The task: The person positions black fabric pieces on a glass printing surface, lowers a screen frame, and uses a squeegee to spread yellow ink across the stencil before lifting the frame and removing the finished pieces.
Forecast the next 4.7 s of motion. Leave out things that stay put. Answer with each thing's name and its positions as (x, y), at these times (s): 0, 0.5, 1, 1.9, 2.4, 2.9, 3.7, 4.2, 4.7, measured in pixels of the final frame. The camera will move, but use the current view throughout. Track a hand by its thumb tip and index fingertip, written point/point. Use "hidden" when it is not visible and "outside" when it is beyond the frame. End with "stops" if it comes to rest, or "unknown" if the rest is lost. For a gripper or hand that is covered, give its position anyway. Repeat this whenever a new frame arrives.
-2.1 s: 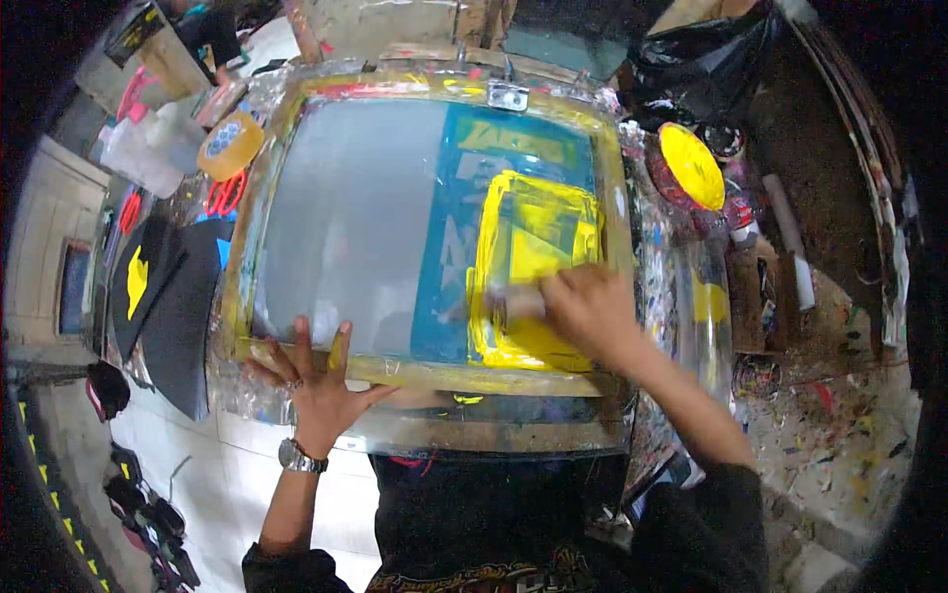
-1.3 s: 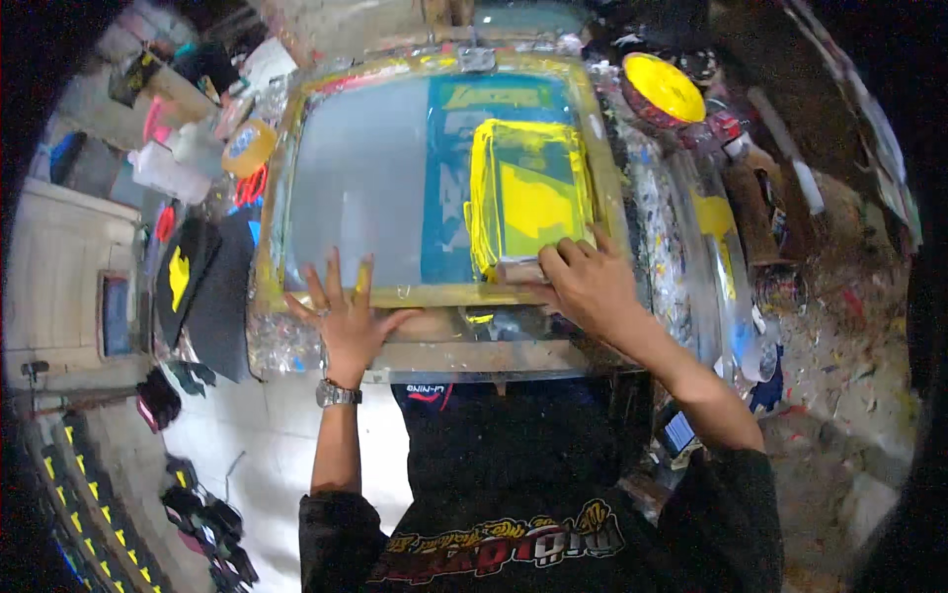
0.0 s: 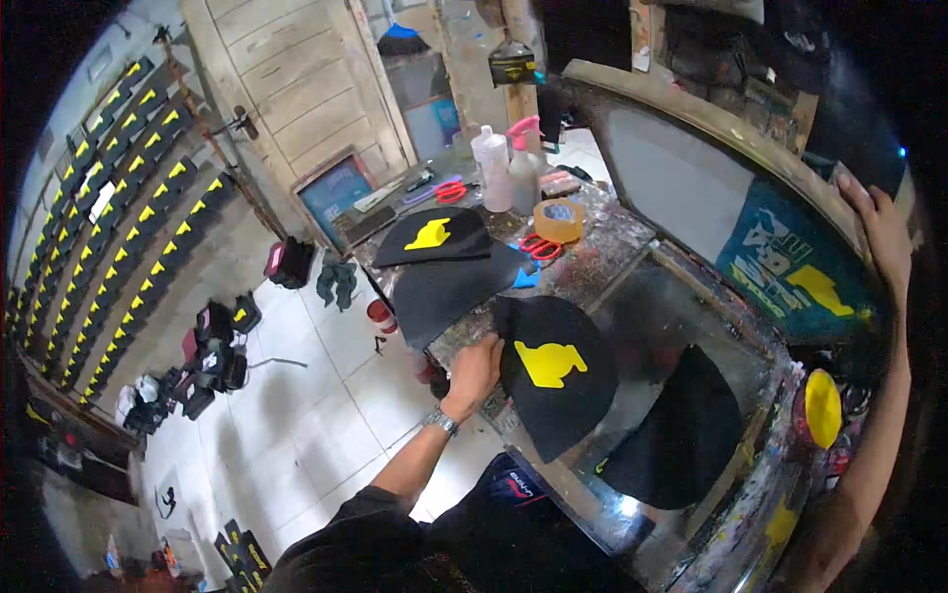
wooden screen printing frame: (726, 215) (722, 217) (765, 228) (750, 240) hidden hidden (665, 359) (654, 364) (655, 363)
small squeegee: (847, 181) (851, 189) (844, 186) hidden hidden hidden (687, 429) (696, 419) (666, 458)
black fabric piece: (555, 371) (434, 289) (477, 303) (477, 303) (477, 303) hidden hidden hidden hidden
black fabric piece: hidden (546, 364) (556, 353) (680, 438) (685, 436) (687, 441) hidden hidden hidden
left hand: (498, 342)/(489, 348) (390, 306)/(374, 301) (572, 414)/(578, 389) (685, 420)/(678, 366) (611, 485)/(642, 447) (614, 479)/(642, 440) (582, 394)/(574, 395) (563, 417)/(551, 420) (557, 420)/(547, 418)
right hand: (847, 186)/(869, 191) (854, 197)/(879, 199) (843, 179)/(865, 227) (839, 176)/(860, 231) unknown

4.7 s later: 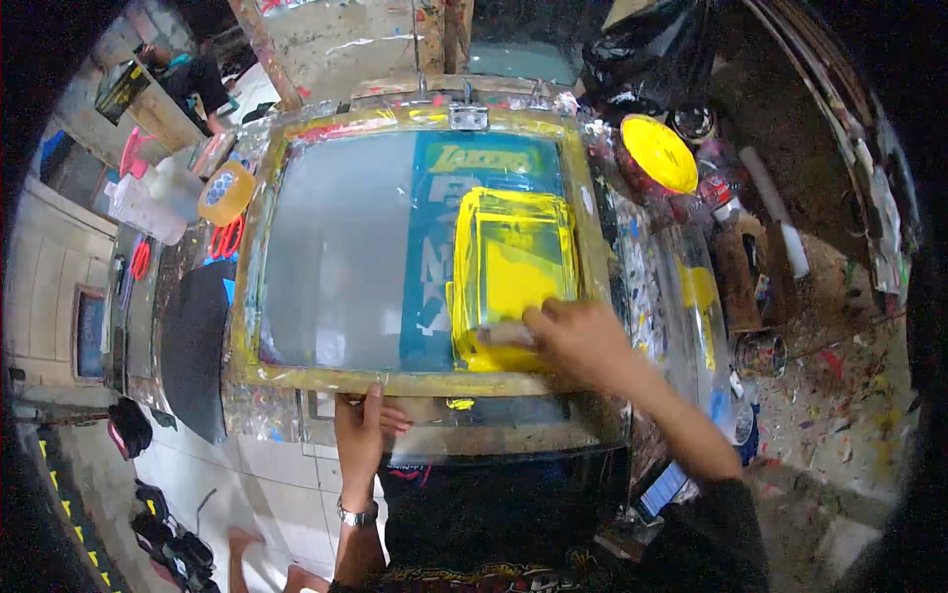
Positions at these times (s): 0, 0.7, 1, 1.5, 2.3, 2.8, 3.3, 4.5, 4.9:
wooden screen printing frame: (415, 249) (424, 255) (417, 219) (394, 35) (424, 16) (440, 20) (418, 250) stops
small squeegee: (511, 334) (503, 353) (549, 249) outside hidden hidden (493, 309) (519, 330) (502, 206)
black fabric piece: hidden hidden (548, 393) (400, 316) (186, 316) stops
black fabric piece: (589, 346) (589, 346) (589, 346) (589, 346) (555, 317) (584, 316) hidden hidden hidden
left hand: (374, 388)/(367, 388) (361, 377)/(368, 386) (302, 332)/(294, 325) (315, 317)/(310, 324) (484, 398)/(480, 351) (483, 397)/(476, 348) (368, 377)/(352, 360) (361, 392)/(369, 393) (359, 388)/(370, 393)
right hand: (533, 325)/(536, 311) (530, 361)/(540, 340) (529, 266)/(606, 248) outside unknown

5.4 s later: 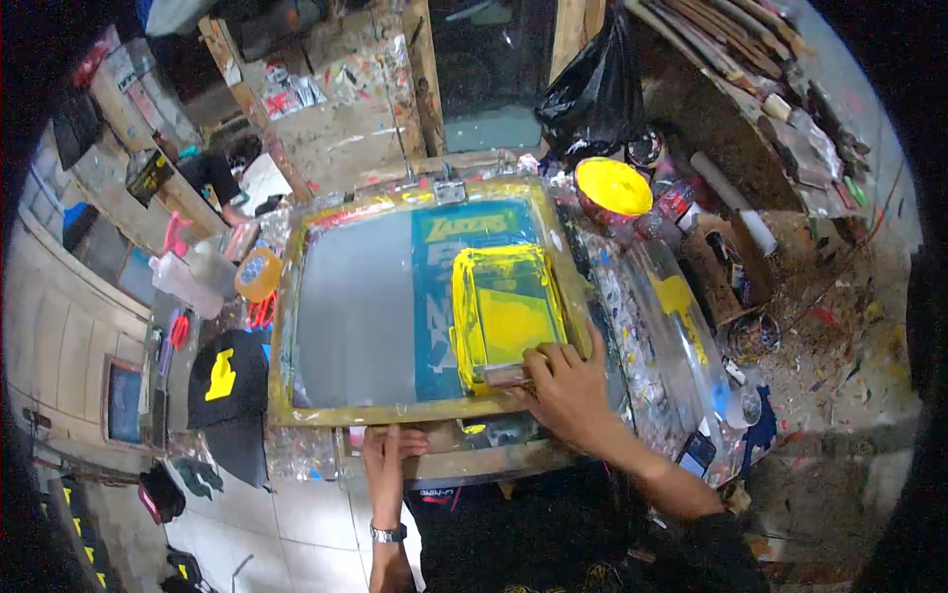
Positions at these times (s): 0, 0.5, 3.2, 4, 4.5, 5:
wooden screen printing frame: (422, 307) (402, 199) hidden (416, 319) (417, 311) (418, 310)
small squeegee: (510, 375) (484, 142) hidden (500, 369) (493, 322) (498, 361)
left hand: (389, 426)/(393, 431) (426, 291)/(389, 276) (484, 420)/(469, 380) (413, 424)/(411, 422) (420, 432)/(416, 431) (418, 430)/(416, 434)
right hand: (511, 392)/(531, 366) (458, 159)/(526, 143) unknown

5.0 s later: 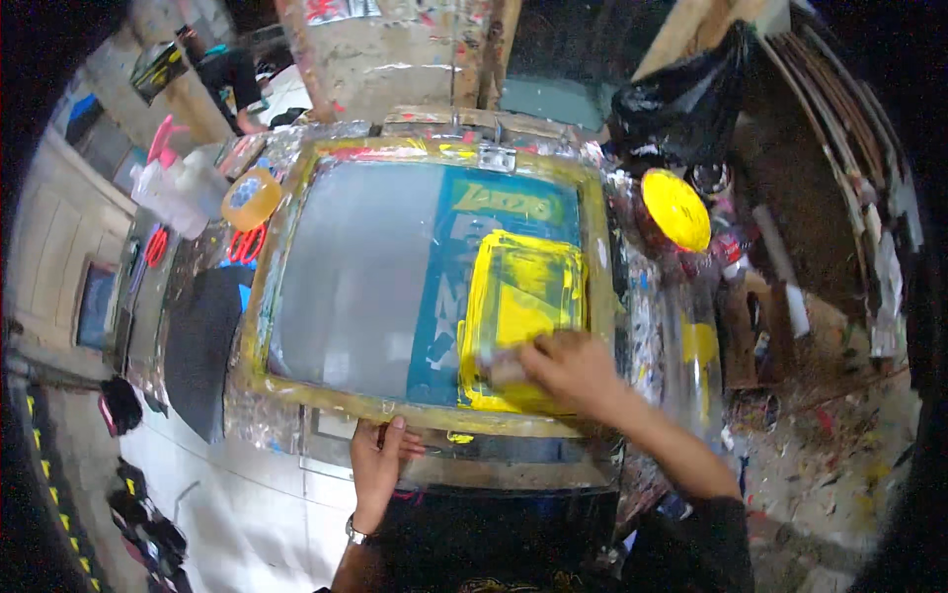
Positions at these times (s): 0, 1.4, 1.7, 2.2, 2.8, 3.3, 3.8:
wooden screen printing frame: (430, 282) (312, 110) (394, 78) (422, 82) (557, 102) (451, 283) (437, 281)
small squeegee: (508, 366) (623, 35) outside outside outside (503, 363) (526, 256)
black fabric piece: hidden (509, 315) (381, 328) (189, 306) stops
black fabric piece: hidden hidden (524, 342) (524, 342) (544, 355) hidden hidden
left hand: (399, 417)/(395, 417) (474, 257)/(428, 231) (297, 337)/(301, 344) (431, 407)/(416, 357) (469, 428)/(466, 376) (368, 394)/(365, 384) (380, 415)/(375, 412)
right hand: (533, 357)/(535, 340) (629, 24)/(683, 58) outside outside outside/(632, 15) (509, 369)/(530, 349) (536, 265)/(542, 247)

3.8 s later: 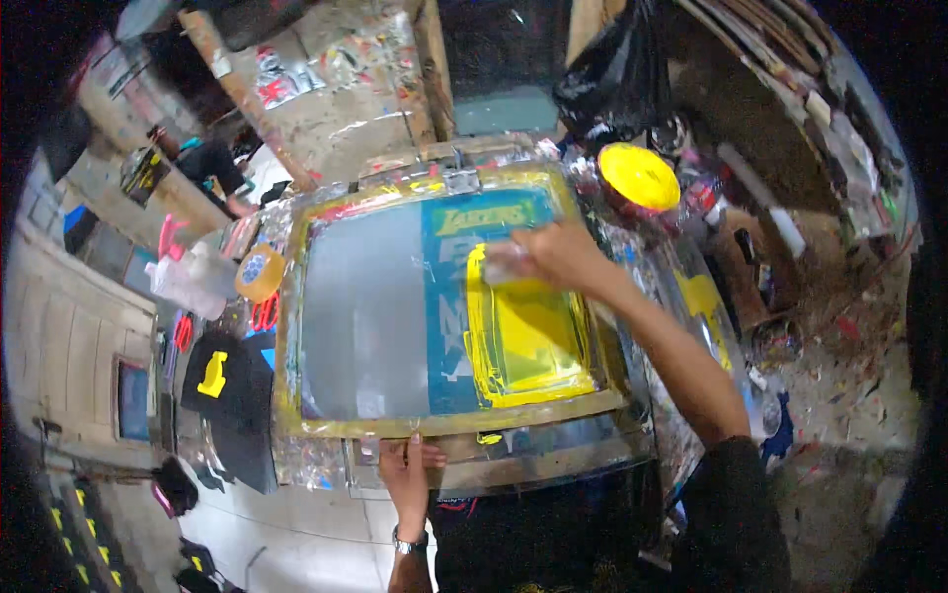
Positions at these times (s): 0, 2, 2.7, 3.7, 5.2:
wooden screen printing frame: (437, 304) (550, 216) (394, 204) (381, 150) (431, 307)
black fabric piece: hidden (459, 343) (426, 390) (240, 413) hidden
black fabric piece: hidden (541, 303) (541, 303) (523, 326) hidden
left hand: (414, 434)/(411, 434) (373, 335)/(356, 328) (342, 419)/(339, 424) (507, 426)/(488, 378) (406, 435)/(409, 437)
right hand: (521, 268)/(522, 250) (563, 269)/(579, 199) (551, 515)/(570, 471) outside (518, 283)/(528, 266)

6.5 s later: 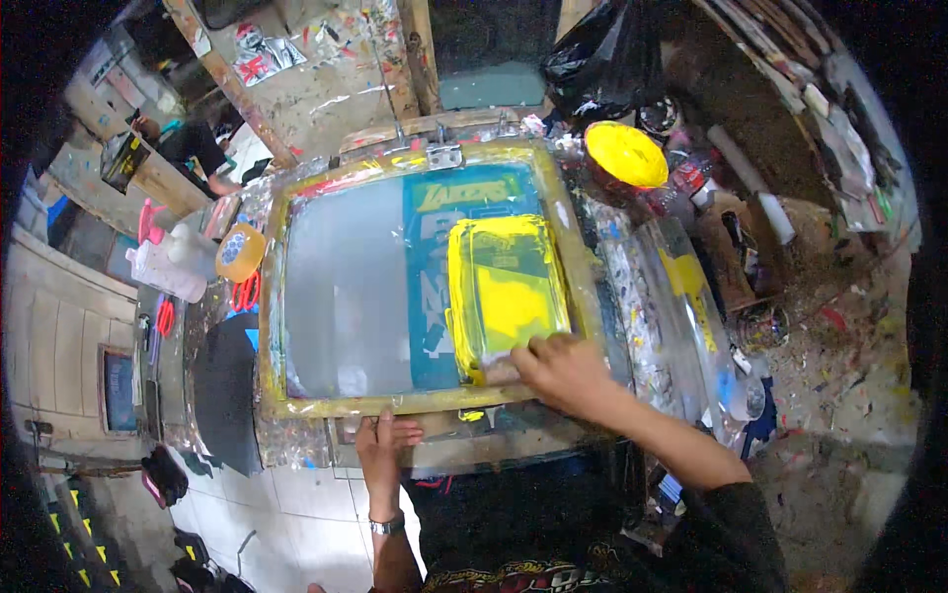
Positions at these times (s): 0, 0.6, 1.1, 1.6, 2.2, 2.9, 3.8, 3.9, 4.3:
wooden screen printing frame: (415, 282) (430, 152) (342, 88) (350, 81) (361, 72) (312, 112) (392, 278) (400, 279) (388, 286)
small squeegee: (507, 369) (493, 53) outside outside outside outside (522, 339) (518, 335) (475, 297)
black fabric piece: hidden (550, 321) (229, 401) (201, 405) stops
left hand: (386, 411)/(392, 417) (425, 241)/(370, 228) (207, 431)/(206, 440) (460, 391)/(421, 353) (490, 409)/(478, 364) (489, 401)/(479, 359) (422, 389)/(418, 388) (429, 386)/(420, 387) (405, 406)/(414, 410)
right hand: (530, 369)/(529, 358) (463, 75)/(554, 66) outside unknown

